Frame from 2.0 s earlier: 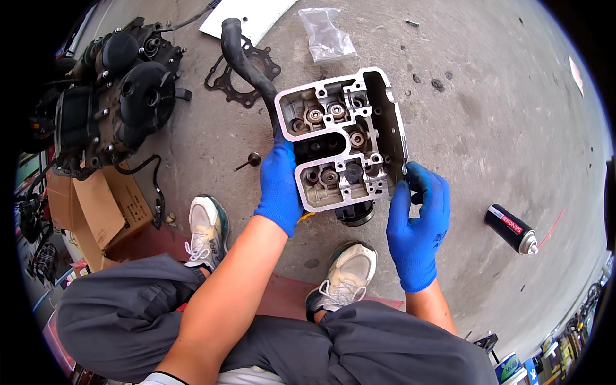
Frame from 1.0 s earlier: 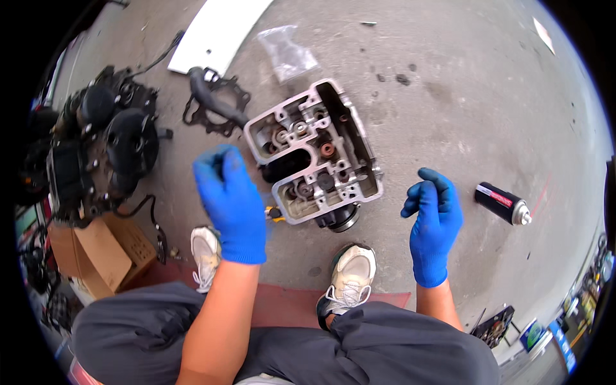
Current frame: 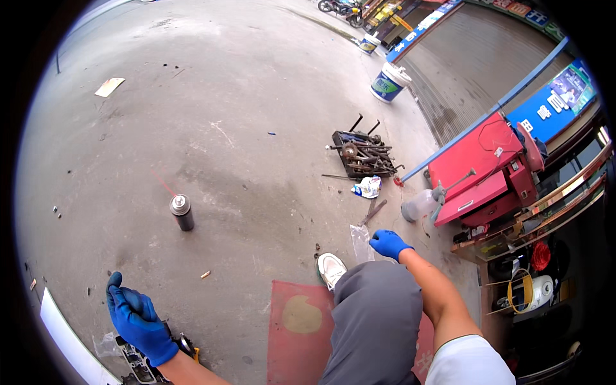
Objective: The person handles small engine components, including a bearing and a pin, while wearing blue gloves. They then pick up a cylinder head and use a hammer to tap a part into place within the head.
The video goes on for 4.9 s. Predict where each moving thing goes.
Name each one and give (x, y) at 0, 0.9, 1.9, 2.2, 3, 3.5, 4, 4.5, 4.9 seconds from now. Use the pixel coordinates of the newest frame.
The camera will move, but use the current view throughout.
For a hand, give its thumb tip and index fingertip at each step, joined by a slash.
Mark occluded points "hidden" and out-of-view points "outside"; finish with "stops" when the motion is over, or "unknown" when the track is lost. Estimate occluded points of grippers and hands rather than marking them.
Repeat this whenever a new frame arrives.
left hand: (110, 286)/(120, 273) (308, 205)/(300, 207) (294, 220)/(292, 206) (292, 211)/(290, 186) (360, 165)/(357, 160) (352, 176)/(350, 171) (364, 185)/(364, 179) (351, 179)/(353, 173) (360, 189)/(360, 181)
right hand: (369, 240)/(373, 240) (341, 185)/(346, 182) (381, 175)/(374, 180) (369, 103)/(358, 119) (273, 184)/(274, 182) (277, 202)/(277, 201) (317, 205)/(315, 203) (317, 204)/(313, 204) (320, 212)/(315, 213)

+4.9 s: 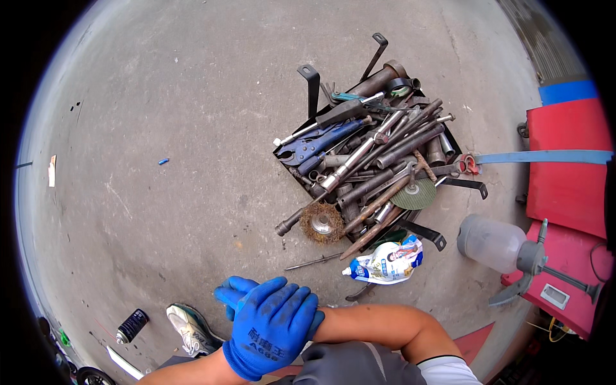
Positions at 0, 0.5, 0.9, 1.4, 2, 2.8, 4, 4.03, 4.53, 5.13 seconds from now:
rusty wire cup brush: (321, 223) (321, 223) (321, 223) (321, 223) (297, 181) (268, 179) stops
rusty T-shaped hammer: (380, 201) (380, 201) (380, 201) (380, 201) (380, 201) (404, 146) (359, 167) stops
long rusty chisel with ring wrench: (372, 232) (372, 232) (372, 232) (372, 232) (372, 232) (372, 232) (400, 214) (400, 213) (446, 242) (451, 267)
long dark socket rod: (320, 197) (320, 197) (320, 197) (320, 197) (316, 142) (300, 133) stops
left hand: (307, 324)/(312, 301) (299, 314)/(308, 295) (307, 286)/(314, 268) (292, 240)/(291, 210) (241, 194)/(265, 156) (386, 172)/(417, 130) (369, 275)/(361, 238) (371, 277)/(364, 239) (359, 251)/(356, 222) (380, 218)/(393, 194)
right hand: (257, 315)/(250, 315) (242, 300)/(234, 300) (260, 273)/(252, 269) (395, 243)/(394, 236) (341, 205)/(356, 205) (389, 251)/(387, 245) (410, 195)/(407, 189) (411, 194)/(406, 188) (501, 236)/(496, 226) (412, 296)/(413, 291)

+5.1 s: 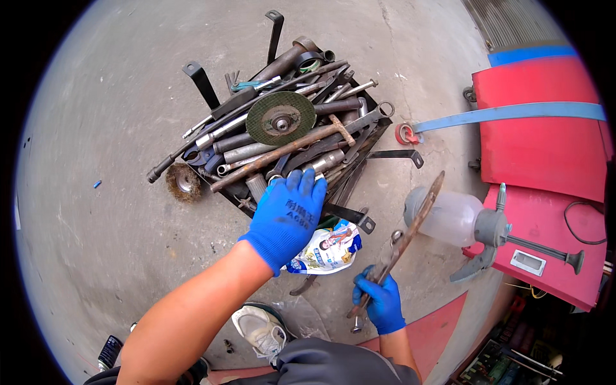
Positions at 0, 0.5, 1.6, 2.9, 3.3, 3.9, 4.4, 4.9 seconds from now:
white and blue spouted pouch: (329, 249) (329, 249) (415, 178) hidden hidden hidden hidden hidden
long rusty chisel with ring wrench: (399, 246) (376, 197) hidden hidden hidden (360, 226) stops
chrome impact driver: (324, 162) (337, 168) (308, 191) stops
left hand: (306, 206)/(317, 177) (317, 188)/(309, 161) (279, 225)/(273, 192) unknown
right hand: (363, 282)/(363, 276) (360, 217)/(370, 222) (437, 190)/(426, 159) (173, 215)/(173, 205) (177, 240)/(174, 227) (336, 236)/(320, 215) (334, 147)/(327, 125) (335, 142)/(322, 123)

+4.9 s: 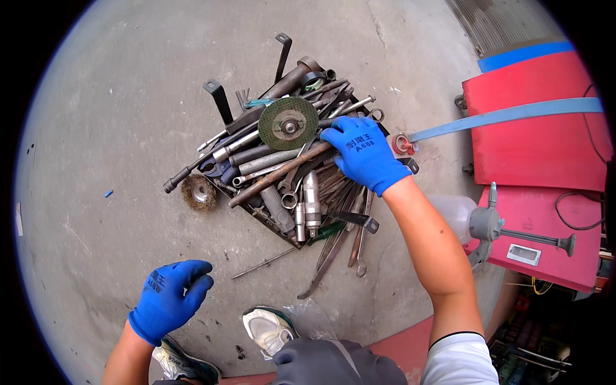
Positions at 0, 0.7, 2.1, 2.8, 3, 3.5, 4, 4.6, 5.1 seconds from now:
rusty T-shaped hammer: (282, 171) (284, 172) (275, 179) (292, 166) (305, 164) (304, 152) (299, 170) stops
silver air die grinder: (277, 209) (277, 209) (277, 209) (294, 203) (298, 209) (340, 205) (349, 207) (345, 205) (333, 207)
chrome impact driver: (311, 202) (309, 188) hidden hidden hidden hidden (384, 199) (365, 199) (362, 198)
left hand: (206, 284)/(206, 271) (257, 278)/(256, 262) (247, 289)/(246, 276) (241, 280)/(238, 264) (226, 275)/(224, 260) (261, 235)/(267, 217) (282, 217)/(283, 208) (283, 210)/(286, 205) (261, 199)/(272, 177)
right hand: (336, 153)/(323, 136) (270, 219)/(303, 184) (270, 205)/(303, 185) (295, 190)/(313, 178) (311, 184)/(320, 170) (349, 175)/(350, 165) (360, 178)/(359, 174) (365, 176)/(371, 193) (344, 180)/(363, 200)

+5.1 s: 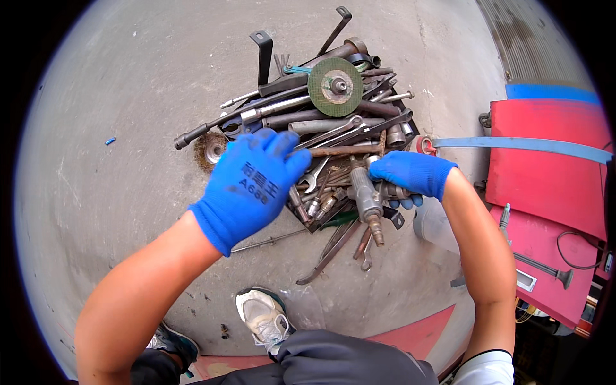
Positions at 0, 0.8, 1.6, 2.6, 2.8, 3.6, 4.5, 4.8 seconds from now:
green grinding disc: (335, 88) (335, 88) (337, 103) (337, 124) (316, 150) (338, 186) stops
rusty T-shaped hammer: (339, 151) (349, 185) (319, 211) stops
silver air die grinder: (366, 195) (319, 181) (319, 181) hidden hidden hidden hidden hidden
chrome impact driver: (387, 192) hidden (339, 188) (339, 188) (339, 188) hidden hidden hidden
long dark socket rod: (248, 108) (248, 108) (248, 108) (249, 106) (272, 114) (270, 197) (281, 212) (281, 212)
chrome sliding T-bar socket wrench: (275, 107) (275, 107) (275, 107) (275, 107) (303, 119) (312, 149) (327, 170) (332, 166)
left hand: (285, 172)/(303, 151) (321, 225)/(319, 211) (305, 175)/(303, 138) (295, 172)/(298, 125) (261, 143)/(270, 95) (292, 196)/(294, 145) (318, 219)/(315, 165) (327, 220)/(318, 162)
right hand: (372, 171)/(386, 194) (397, 139)/(389, 129) (361, 155)/(346, 138) (376, 128)/(346, 96) (378, 163)/(350, 141) (353, 148)/(328, 130) (372, 153)/(357, 137) (382, 160)/(359, 142)

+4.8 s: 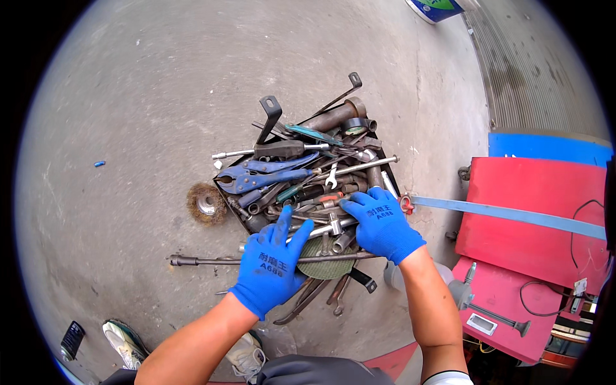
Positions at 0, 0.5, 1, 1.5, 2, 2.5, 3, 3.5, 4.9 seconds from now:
blue locking pliers: (260, 176) (260, 176) (262, 185) (259, 183) (289, 203) (278, 191) (278, 195) (300, 211) hidden
dark tap wrench with silver handles: (279, 150) (279, 150) (273, 158) (279, 165) (325, 208) (283, 181) (274, 182) (290, 199) hidden
hex key set in teal holder: (313, 135) (313, 135) (325, 171) hidden hidden hidden hidden hidden (377, 180)
left hand: (309, 274)/(306, 223) (301, 271)/(300, 216) (301, 272)/(301, 218) (307, 268)/(303, 216) (311, 264)/(306, 219) (315, 264)/(305, 215) (308, 263)/(303, 222) (295, 273)/(296, 239) (320, 271)/(295, 220)
right hand: (364, 221)/(345, 202) (376, 163)/(363, 146) (362, 199)/(345, 189) (285, 192)/(283, 153) (352, 205)/(333, 190) (291, 209)/(284, 173) (286, 215)/(282, 172) (313, 226)/(299, 191) (298, 188)/(289, 182)

